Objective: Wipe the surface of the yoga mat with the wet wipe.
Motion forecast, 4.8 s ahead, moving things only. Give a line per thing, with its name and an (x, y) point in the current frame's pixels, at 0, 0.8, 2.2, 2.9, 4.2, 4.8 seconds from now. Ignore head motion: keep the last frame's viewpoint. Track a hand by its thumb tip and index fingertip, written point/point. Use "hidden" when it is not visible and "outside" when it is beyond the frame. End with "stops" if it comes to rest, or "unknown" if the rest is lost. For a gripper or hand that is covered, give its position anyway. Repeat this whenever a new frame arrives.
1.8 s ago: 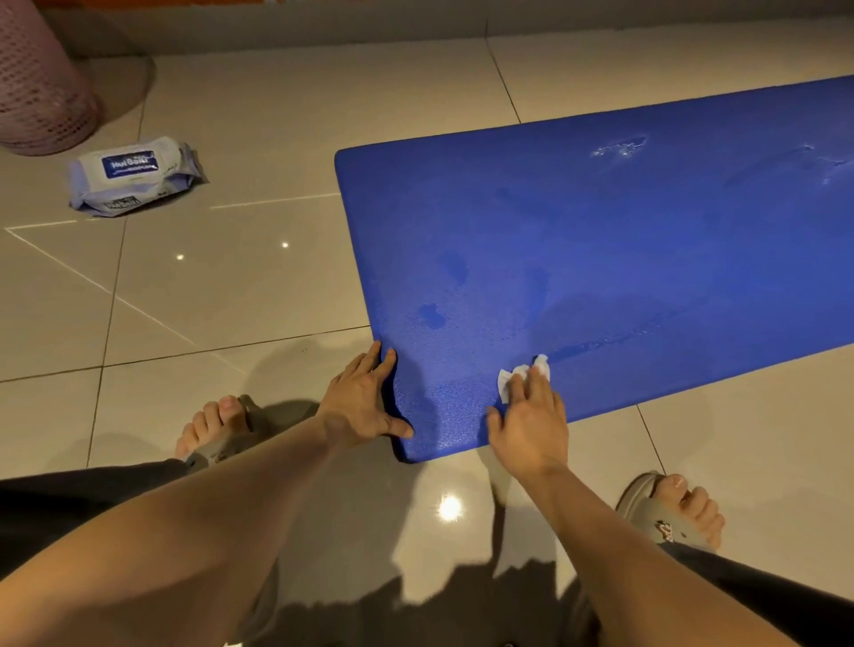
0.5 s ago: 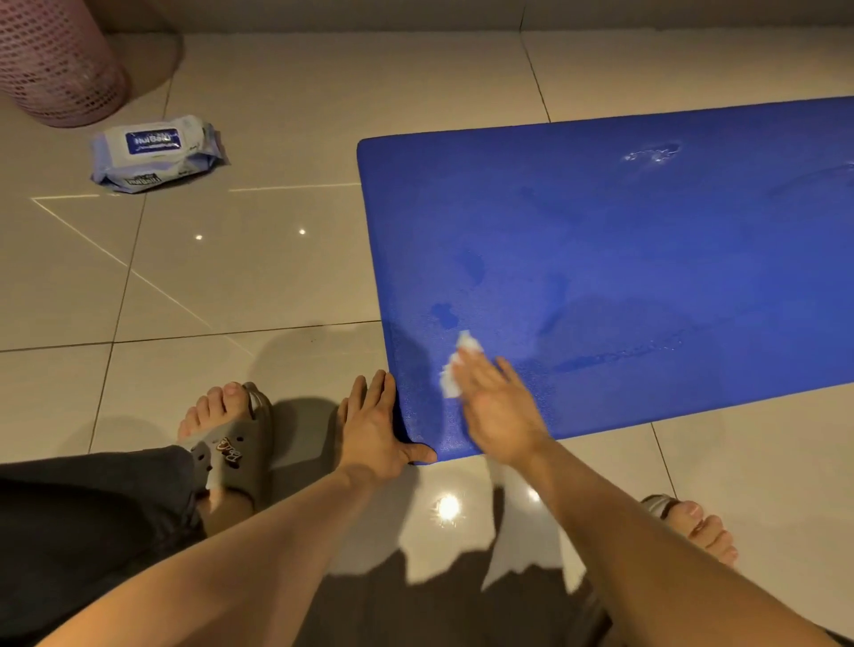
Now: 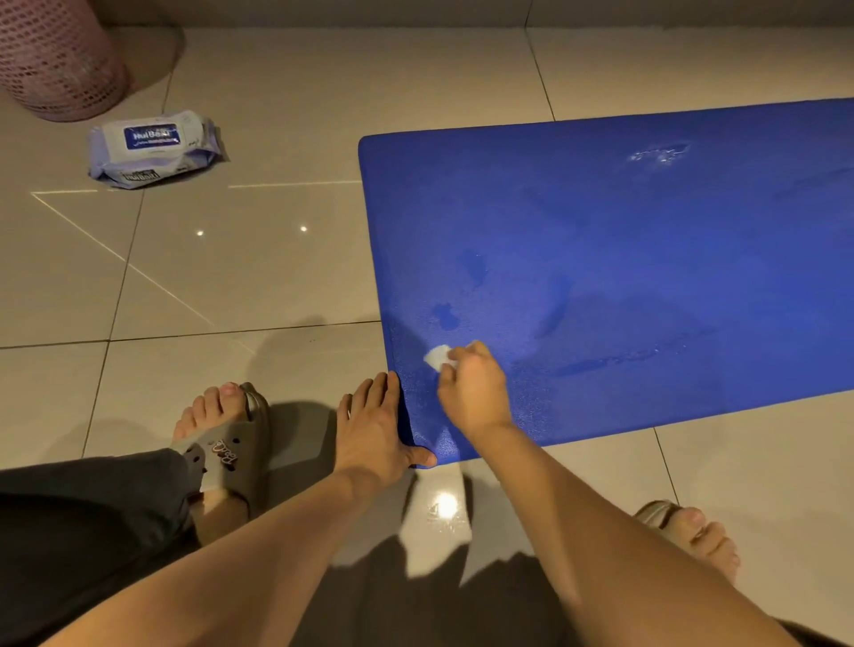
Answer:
white wet wipe: (440, 358) (424, 342) (469, 299) (512, 277) (464, 240) (398, 240)
left hand: (438, 451)/(390, 367) (438, 450)/(388, 365) (436, 455)/(389, 367) (437, 407)/(395, 359) (448, 399)/(394, 326) (443, 404)/(397, 334)
right hand: (452, 364)/(445, 358) (432, 377)/(413, 358) (447, 345)/(461, 318) (504, 327)/(503, 309) (475, 276)/(460, 262) (420, 281)/(396, 252)

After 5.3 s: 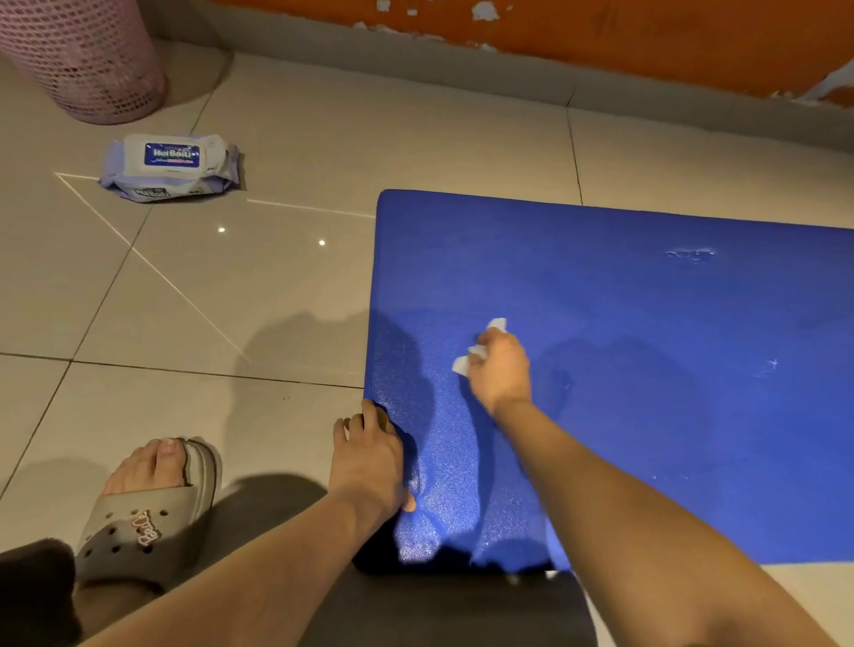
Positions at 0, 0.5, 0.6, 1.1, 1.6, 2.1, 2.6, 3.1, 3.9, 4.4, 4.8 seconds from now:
white wet wipe: (479, 348) (530, 333) (521, 329) (460, 345) (459, 350) (582, 329) (516, 346) (604, 355) (609, 368) (523, 390) (629, 386)
left hand: (415, 498)/(378, 413) (412, 496)/(376, 417) (411, 489)/(376, 416) (413, 503)/(379, 421) (462, 448)/(430, 349) (452, 456)/(456, 339) stops
right hand: (475, 360)/(477, 350) (536, 358)/(547, 348) (526, 353)/(536, 333) (475, 403)/(472, 366) (485, 364)/(476, 357) (591, 344)/(585, 316) (523, 346)/(527, 343) (609, 352)/(616, 356) (615, 373)/(614, 376) (532, 398)/(530, 394) (634, 395)/(636, 400)

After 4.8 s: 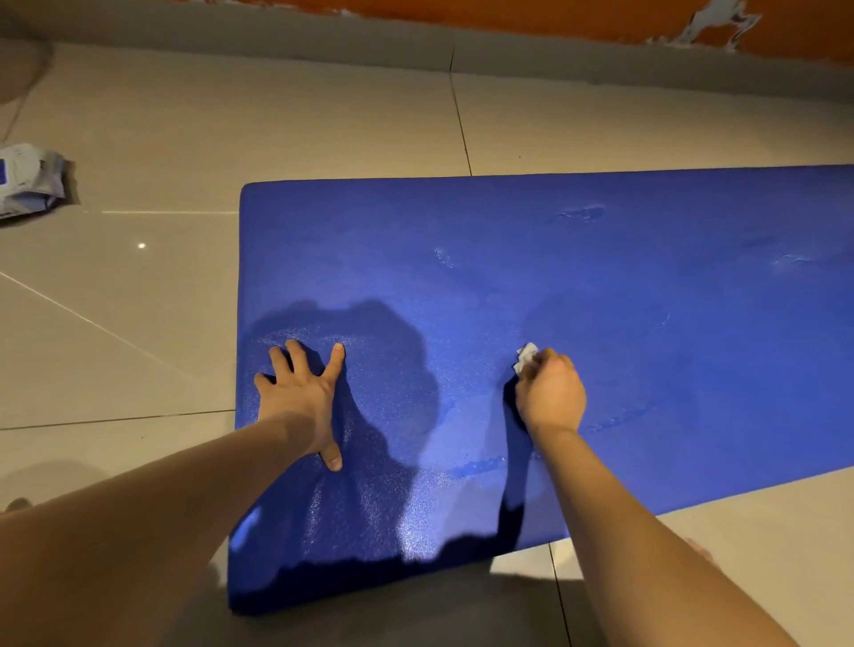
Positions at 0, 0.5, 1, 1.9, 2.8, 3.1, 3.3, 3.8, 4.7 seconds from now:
white wet wipe: (526, 359) (428, 393) (457, 400) (431, 429) (429, 449) (462, 451) (551, 446) (398, 515) (428, 523)
left hand: (345, 465)/(337, 337) (347, 466)/(337, 336) (348, 464)/(339, 334) (347, 465)/(339, 333) (347, 467)/(338, 335) (342, 463)/(333, 387) (366, 548)/(349, 435) (350, 581)/(340, 447) (351, 587)/(343, 447)
right hand: (530, 367)/(534, 372) (432, 404)/(439, 399) (461, 408)/(459, 408) (433, 435)/(435, 440) (431, 459)/(433, 445) (470, 464)/(465, 456) (553, 461)/(564, 455) (408, 519)/(402, 513) (440, 536)/(435, 525)

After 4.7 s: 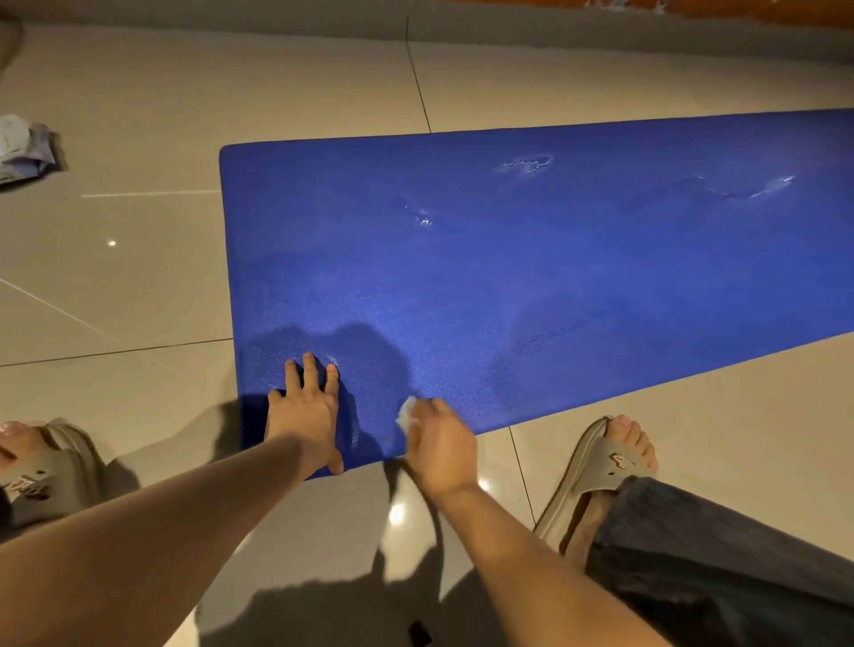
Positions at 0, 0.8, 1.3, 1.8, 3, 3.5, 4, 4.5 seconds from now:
white wet wipe: (407, 414) (395, 439) (344, 464) (442, 432) (468, 407) (499, 415) (483, 408) (500, 419)
left hand: (346, 467)/(330, 359) (345, 471)/(330, 360) (348, 464)/(329, 361) (345, 471)/(331, 361) (343, 468)/(331, 361) (379, 435)/(355, 387) (464, 464)/(424, 404) (465, 426)/(431, 413)
right hand: (417, 421)/(413, 416) (407, 445)/(405, 443) (349, 477)/(344, 482) (446, 438)/(439, 446) (472, 427)/(470, 415) (526, 420)/(501, 408) (494, 415)/(489, 406) (512, 416)/(512, 426)

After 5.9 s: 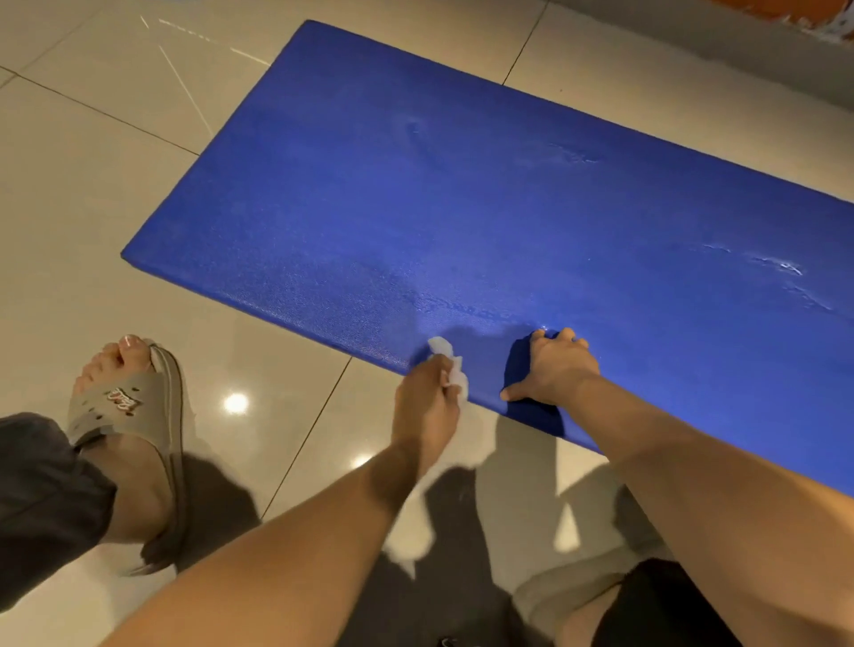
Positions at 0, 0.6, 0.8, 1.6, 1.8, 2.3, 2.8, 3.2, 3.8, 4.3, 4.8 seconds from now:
white wet wipe: (448, 364) (390, 347) (443, 366) (399, 328) (491, 354) (384, 306) (481, 344) (389, 303) (425, 298) (503, 317) (406, 261)
left hand: (450, 377)/(449, 389) (388, 352)/(385, 352) (438, 375)/(439, 381) (399, 327)/(394, 342) (483, 372)/(482, 380) (378, 295)/(372, 318) (473, 352)/(475, 353) (384, 303)/(375, 306) (418, 298)/(412, 296) (495, 316)/(499, 317) (405, 257)/(398, 270)
right hand: (501, 397)/(546, 331) (513, 407)/(552, 331) (510, 409)/(550, 334) (507, 408)/(547, 325) (511, 408)/(548, 330) (533, 380)/(551, 282) stops

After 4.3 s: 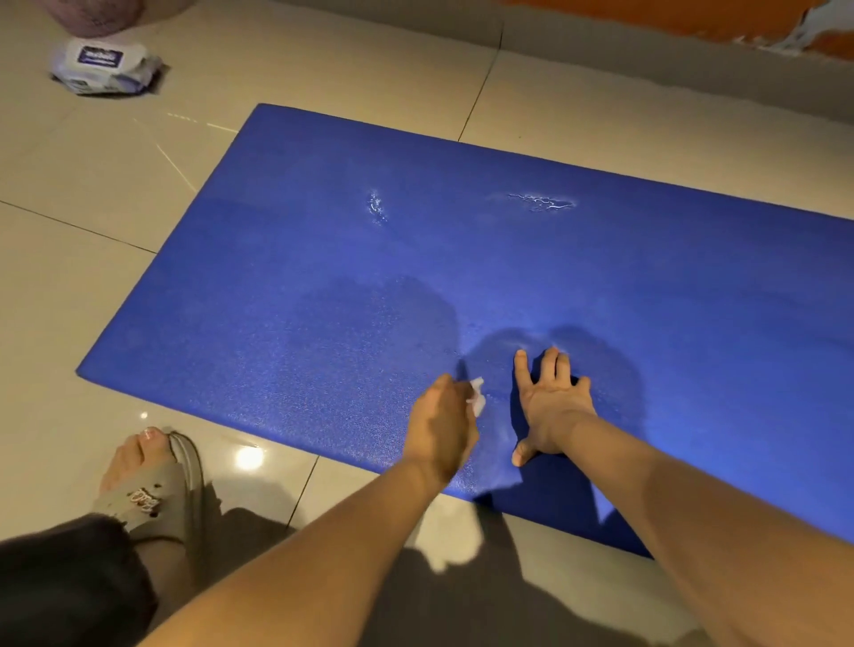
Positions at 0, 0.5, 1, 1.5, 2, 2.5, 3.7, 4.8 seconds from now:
white wet wipe: (475, 396) (368, 346) (456, 367) (473, 354) (386, 304) (431, 322) (492, 307) (423, 283)
left hand: (467, 397)/(472, 395) (366, 342)/(361, 355) (448, 372)/(447, 376) (465, 358)/(466, 373) (380, 305)/(378, 315) (422, 324)/(417, 321) (473, 318)/(477, 325) (413, 290)/(413, 297)
right hand: (514, 461)/(524, 347) (514, 460)/(524, 345) (513, 462)/(522, 344) (512, 461)/(522, 342) (513, 461)/(523, 341) (512, 462)/(523, 341) (513, 461)/(523, 339) (587, 414)/(627, 314)

